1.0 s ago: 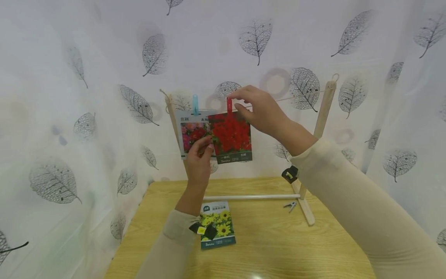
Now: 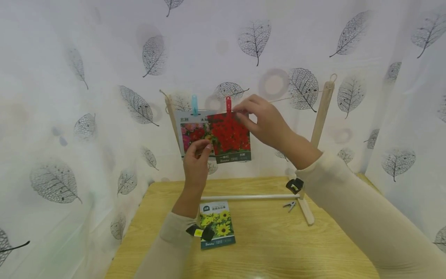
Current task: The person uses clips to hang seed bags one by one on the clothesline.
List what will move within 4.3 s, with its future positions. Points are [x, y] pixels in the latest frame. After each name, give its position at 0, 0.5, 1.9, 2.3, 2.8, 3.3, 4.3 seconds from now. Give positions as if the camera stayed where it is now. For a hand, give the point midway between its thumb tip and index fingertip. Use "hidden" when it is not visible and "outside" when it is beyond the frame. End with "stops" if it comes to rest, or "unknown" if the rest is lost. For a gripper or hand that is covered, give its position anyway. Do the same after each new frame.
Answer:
left hand: [210, 143] [211, 144] [211, 150] [211, 152] [211, 154] [211, 156] [211, 160]
right hand: [235, 114] [239, 118] [253, 126] [255, 130] [256, 134] [258, 138] [262, 146]

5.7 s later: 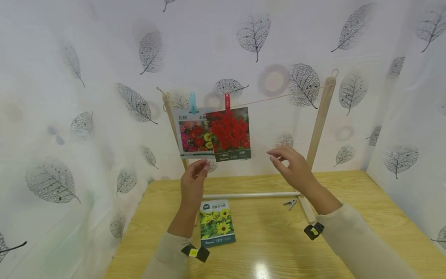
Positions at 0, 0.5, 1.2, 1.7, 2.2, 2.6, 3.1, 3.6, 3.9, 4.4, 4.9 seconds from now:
left hand: [207, 164] [207, 166] [206, 171] [205, 175] [205, 178] [205, 182] [205, 187] [205, 191] [206, 194] [206, 200] [207, 204]
right hand: [269, 156] [272, 161] [275, 167] [276, 172] [278, 176] [280, 181] [281, 186] [281, 191] [282, 195] [284, 200] [285, 202]

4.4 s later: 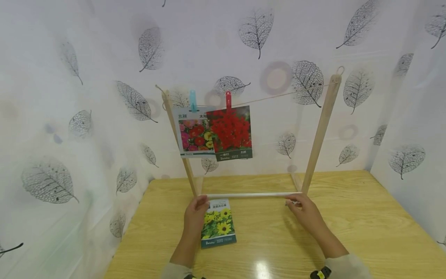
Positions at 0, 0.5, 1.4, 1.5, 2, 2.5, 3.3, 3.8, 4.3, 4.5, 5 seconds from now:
grey clip: [291, 204] [291, 204] [291, 204] [291, 204] [292, 206] [291, 209] [289, 214] stops
left hand: [207, 200] [207, 203] [213, 210] [213, 211] [218, 214] [214, 212] [215, 215] [214, 220] [216, 221] stops
right hand: [286, 200] [287, 202] [288, 208] [288, 209] [289, 211] [289, 216] [287, 221] stops

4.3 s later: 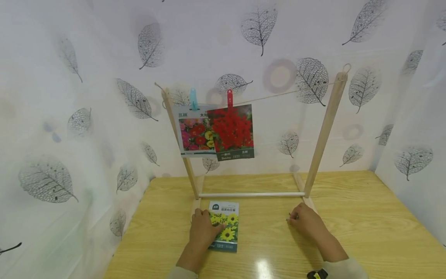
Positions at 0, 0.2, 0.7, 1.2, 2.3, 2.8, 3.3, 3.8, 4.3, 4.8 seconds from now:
right hand: [290, 223] [290, 223] [289, 223] [288, 224] [286, 222] [285, 220] [284, 216] [282, 214] stops

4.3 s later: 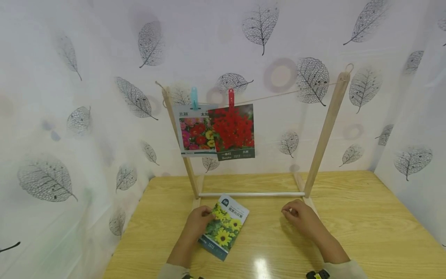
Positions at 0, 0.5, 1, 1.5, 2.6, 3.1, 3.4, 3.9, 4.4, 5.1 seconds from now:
yellow sunflower seed packet: [224, 226] [225, 225] [224, 220] [225, 216] [230, 214] [232, 213] [234, 213] [237, 213] [234, 209] [234, 206]
grey clip: hidden hidden hidden [286, 212] [286, 212] [286, 211] [286, 209] [285, 207] [286, 205] [286, 197]
left hand: [214, 216] [214, 213] [213, 211] [215, 208] [220, 210] [220, 209] [223, 210] [225, 210] [224, 204] [224, 202]
right hand: [282, 213] [282, 212] [283, 211] [283, 209] [282, 208] [282, 205] [282, 204] [284, 201] [285, 200] [285, 195]

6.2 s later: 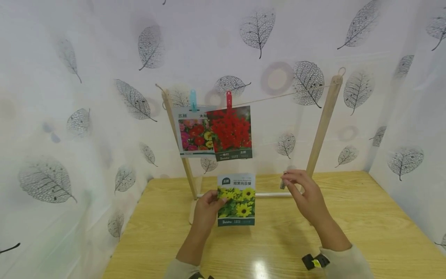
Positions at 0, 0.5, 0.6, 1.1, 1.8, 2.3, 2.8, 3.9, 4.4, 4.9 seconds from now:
yellow sunflower seed packet: [236, 199] [238, 198] [239, 198] [239, 195] [242, 192] [244, 190] [245, 186] [249, 179] [251, 176] [253, 173]
grey clip: [283, 183] [287, 174] [287, 173] [286, 167] [284, 159] [282, 152] [283, 143] [280, 132] [280, 128] [278, 125]
left hand: [225, 196] [227, 195] [227, 194] [227, 192] [228, 190] [229, 188] [231, 184] [232, 178] [235, 174] [236, 170]
right hand: [284, 182] [288, 173] [288, 172] [287, 166] [286, 158] [285, 151] [285, 145] [283, 135] [283, 131] [280, 128]

